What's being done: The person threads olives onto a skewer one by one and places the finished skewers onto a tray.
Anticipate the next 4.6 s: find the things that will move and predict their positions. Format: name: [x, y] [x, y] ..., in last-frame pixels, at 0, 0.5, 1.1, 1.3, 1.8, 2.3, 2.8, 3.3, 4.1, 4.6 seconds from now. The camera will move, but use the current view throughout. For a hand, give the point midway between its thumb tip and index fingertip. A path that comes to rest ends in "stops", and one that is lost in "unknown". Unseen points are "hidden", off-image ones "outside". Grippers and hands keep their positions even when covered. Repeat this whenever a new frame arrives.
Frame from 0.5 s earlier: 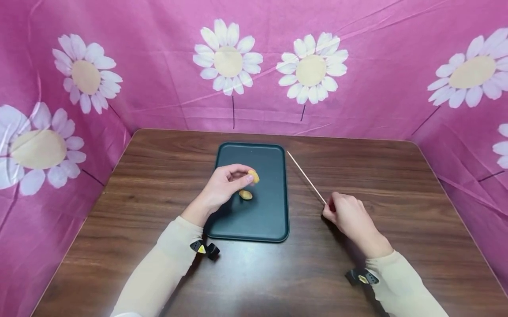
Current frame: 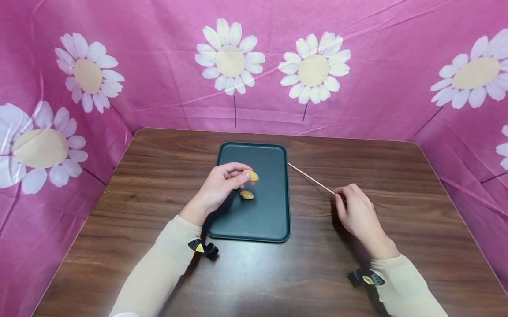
wooden skewer: [317, 182] [318, 176] [305, 188] [302, 189] [300, 190] [300, 188] [298, 190] stops
right hand: [343, 196] [353, 194] [342, 200] [340, 202] [339, 202] [339, 202] [336, 202] stops

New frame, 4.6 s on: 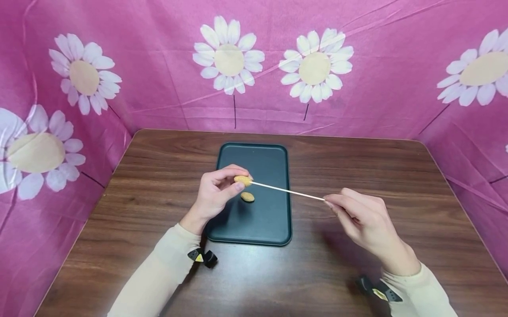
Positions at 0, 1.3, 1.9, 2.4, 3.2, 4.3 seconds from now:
wooden skewer: [295, 193] [289, 188] [285, 187] [282, 188] [281, 186] [273, 184]
right hand: [335, 205] [327, 200] [324, 200] [321, 200] [318, 197] [311, 195]

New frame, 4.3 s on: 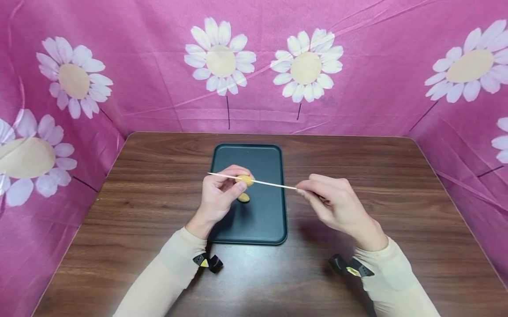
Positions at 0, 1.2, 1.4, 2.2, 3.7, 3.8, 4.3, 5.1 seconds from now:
wooden skewer: [266, 183] [260, 184] [260, 184] [257, 185] [271, 182] [275, 182] [287, 187] [291, 191]
yellow-green olive: [246, 180] [251, 183] [252, 183] [257, 185] [275, 183] [278, 185] [288, 189] [293, 193]
left hand: [253, 181] [258, 183] [260, 183] [264, 184] [247, 184] [246, 189] [246, 194] [251, 201]
right hand: [304, 193] [294, 192] [293, 192] [289, 192] [308, 189] [311, 191] [321, 196] [326, 200]

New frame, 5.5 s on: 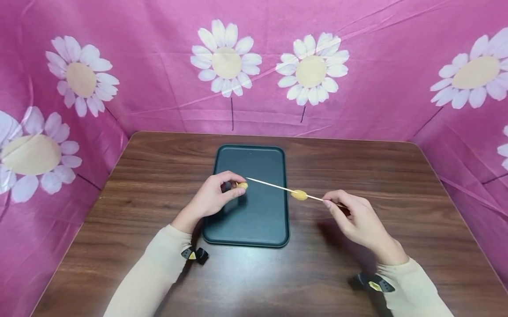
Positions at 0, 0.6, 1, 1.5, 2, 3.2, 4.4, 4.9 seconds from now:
mottled yellow-green olive: [242, 186] [238, 181] [238, 179] [236, 176] [235, 177] [236, 179] stops
left hand: [250, 189] [243, 179] [241, 177] [239, 175] [239, 176] [241, 181] stops

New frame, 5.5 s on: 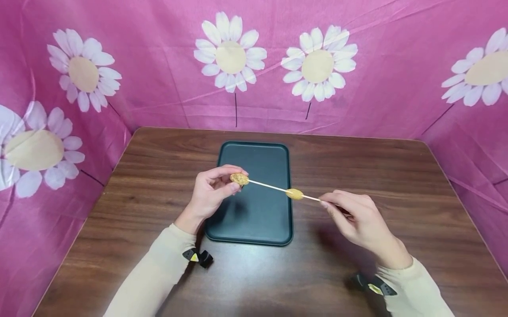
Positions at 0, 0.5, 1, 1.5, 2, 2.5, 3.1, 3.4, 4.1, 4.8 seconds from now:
wooden skewer: [291, 192] [291, 192] [290, 192] [289, 190] [287, 191] [287, 191] [274, 191] [271, 191] [291, 188] [297, 197]
yellow-green olive: [294, 194] [294, 194] [293, 195] [293, 191] [291, 194] [291, 195] [278, 193] [274, 195] [296, 191] [301, 200]
mottled yellow-green olive: [240, 179] [239, 179] [240, 179] [239, 178] [238, 179] [239, 179] [255, 187] [257, 189] [279, 184] [286, 193]
left hand: [247, 180] [246, 179] [245, 180] [245, 179] [244, 179] [245, 181] [260, 189] [262, 191] [243, 176] [247, 185]
right hand: [328, 207] [326, 206] [327, 205] [325, 203] [325, 203] [323, 205] [311, 203] [308, 204] [327, 200] [333, 210]

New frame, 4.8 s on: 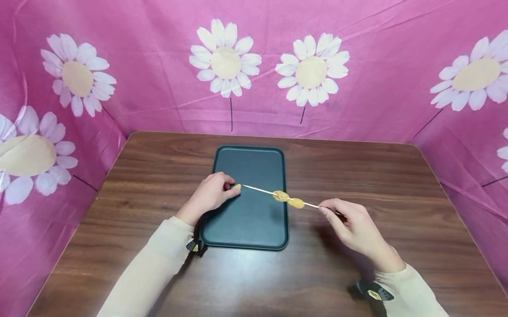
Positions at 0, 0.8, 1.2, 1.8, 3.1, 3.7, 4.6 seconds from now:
yellow-green olive: [237, 188] [233, 183] [235, 182] [231, 177] [234, 182] [235, 185] [237, 187]
left hand: [242, 189] [240, 186] [241, 185] [237, 178] [237, 183] [240, 185] [241, 190]

